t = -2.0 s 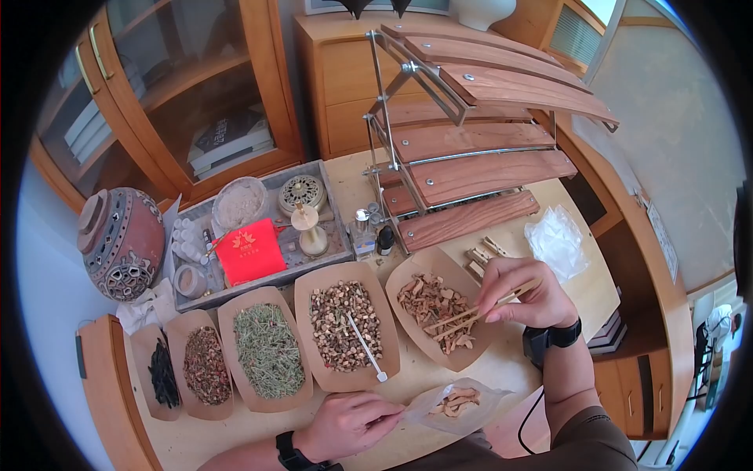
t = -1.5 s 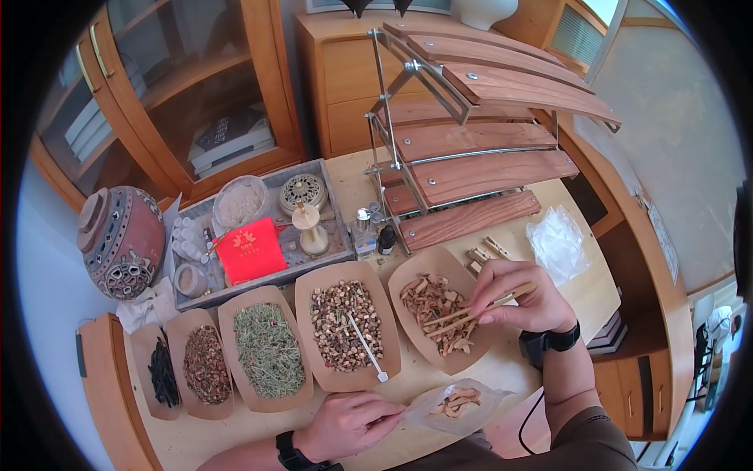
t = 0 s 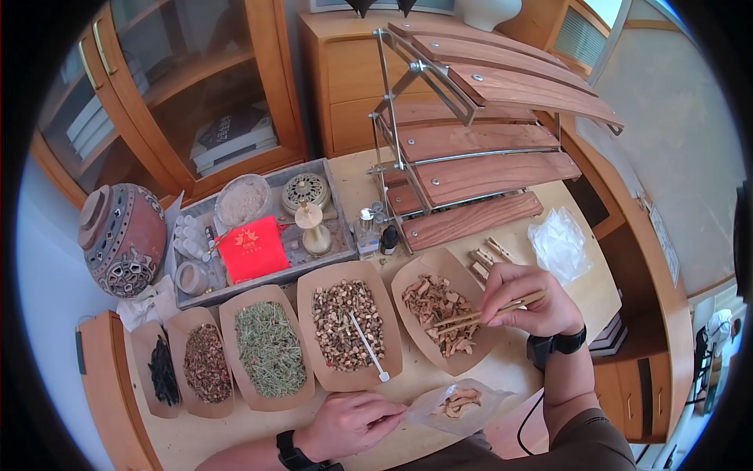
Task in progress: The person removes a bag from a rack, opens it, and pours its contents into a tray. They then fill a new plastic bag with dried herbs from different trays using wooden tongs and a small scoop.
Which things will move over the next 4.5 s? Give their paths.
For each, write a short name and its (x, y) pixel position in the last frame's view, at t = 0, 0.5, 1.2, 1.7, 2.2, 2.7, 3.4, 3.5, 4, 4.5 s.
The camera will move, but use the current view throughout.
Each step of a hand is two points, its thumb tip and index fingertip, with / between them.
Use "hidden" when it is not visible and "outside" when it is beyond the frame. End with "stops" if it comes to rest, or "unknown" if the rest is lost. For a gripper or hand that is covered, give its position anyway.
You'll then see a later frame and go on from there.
right hand: (491, 328)/(485, 318) (488, 330)/(483, 322) (492, 330)/(486, 323) (489, 329)/(482, 321) (487, 329)/(483, 320) (485, 327)/(481, 312) (484, 317)/(483, 305) (483, 318)/(482, 306) (493, 314)/(494, 300) (504, 323)/(503, 313)

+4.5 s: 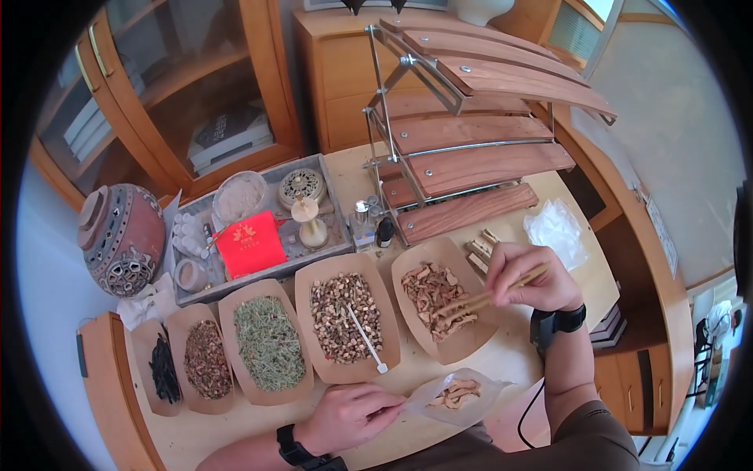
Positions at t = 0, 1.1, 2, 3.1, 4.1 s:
wooden tongs: (489, 294) (473, 275) (477, 277) (483, 267) (483, 262)
right hand: (501, 312)/(499, 302) (473, 288)/(469, 278) (478, 289)/(477, 279) (480, 277)/(480, 269) (481, 273)/(482, 263)

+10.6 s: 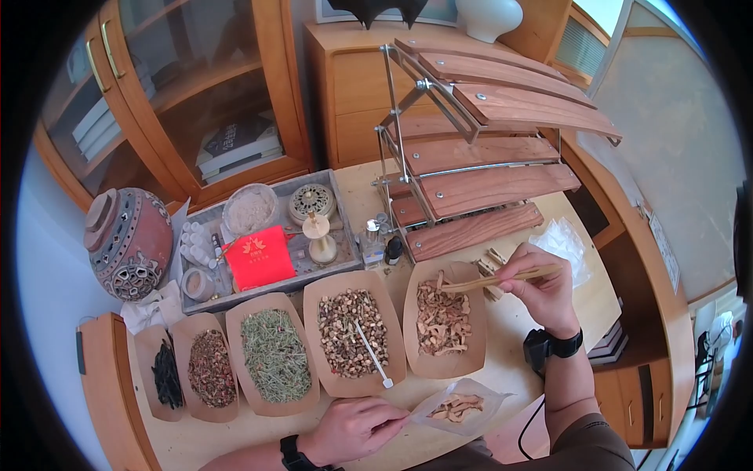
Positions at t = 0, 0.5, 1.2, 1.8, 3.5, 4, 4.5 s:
wooden tongs: (498, 279) (501, 275) (534, 325) (500, 290) (494, 291) (491, 285) (487, 293)
tan dried herb slice: (439, 281) (440, 280) (473, 367) hidden hidden hidden hidden
right hand: (499, 284)/(500, 277) (503, 280)/(506, 271) (557, 310)/(553, 304) (509, 298)/(511, 288) (496, 299)/(499, 290) (496, 291)/(496, 284) (490, 298)/(489, 288)

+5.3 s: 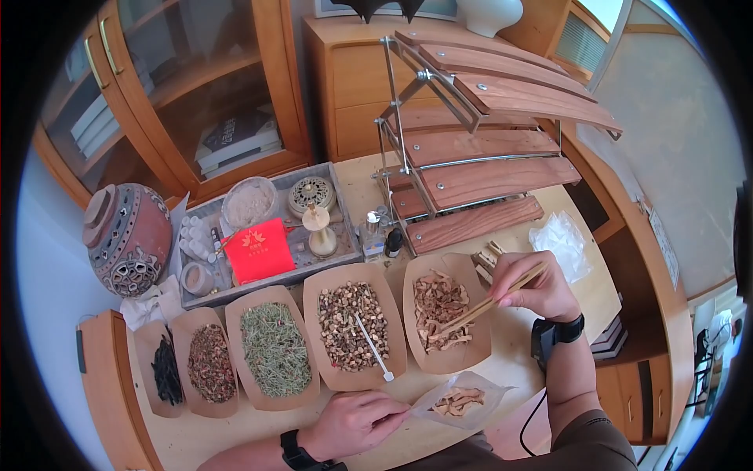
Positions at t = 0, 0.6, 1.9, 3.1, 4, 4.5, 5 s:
wooden tongs: (489, 301) (494, 305) (500, 279) (505, 255) (504, 257) (496, 259) (491, 263)
right hand: (496, 308)/(497, 297) (499, 315)/(497, 304) (505, 280)/(507, 271) (522, 245)/(517, 239) (506, 254)/(507, 244) (496, 258)/(497, 247) (492, 266)/(492, 255)

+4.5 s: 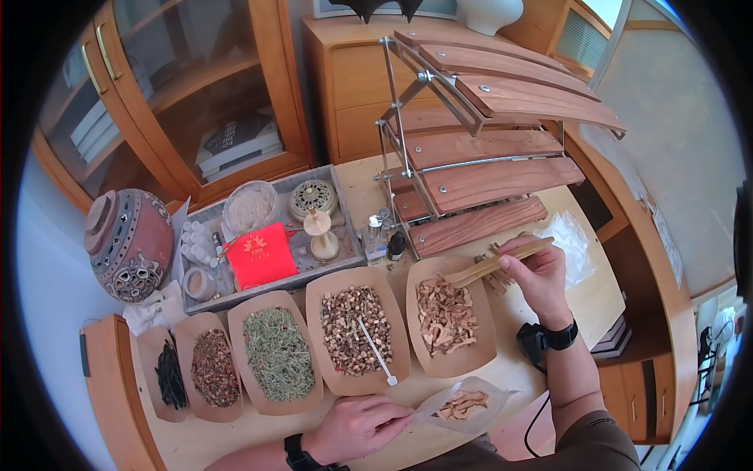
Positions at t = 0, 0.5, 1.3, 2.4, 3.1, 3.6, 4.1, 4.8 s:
wooden tongs: (500, 261) (495, 266) (491, 277) (496, 273) (490, 284) (488, 291) (482, 297) (493, 273)
right hand: (499, 261)/(501, 250) (495, 269)/(495, 258) (492, 286)/(492, 273) (498, 281)/(497, 269) (494, 294)/(495, 281) (492, 304)/(489, 288) (485, 309)/(483, 294) (499, 280)/(501, 267)

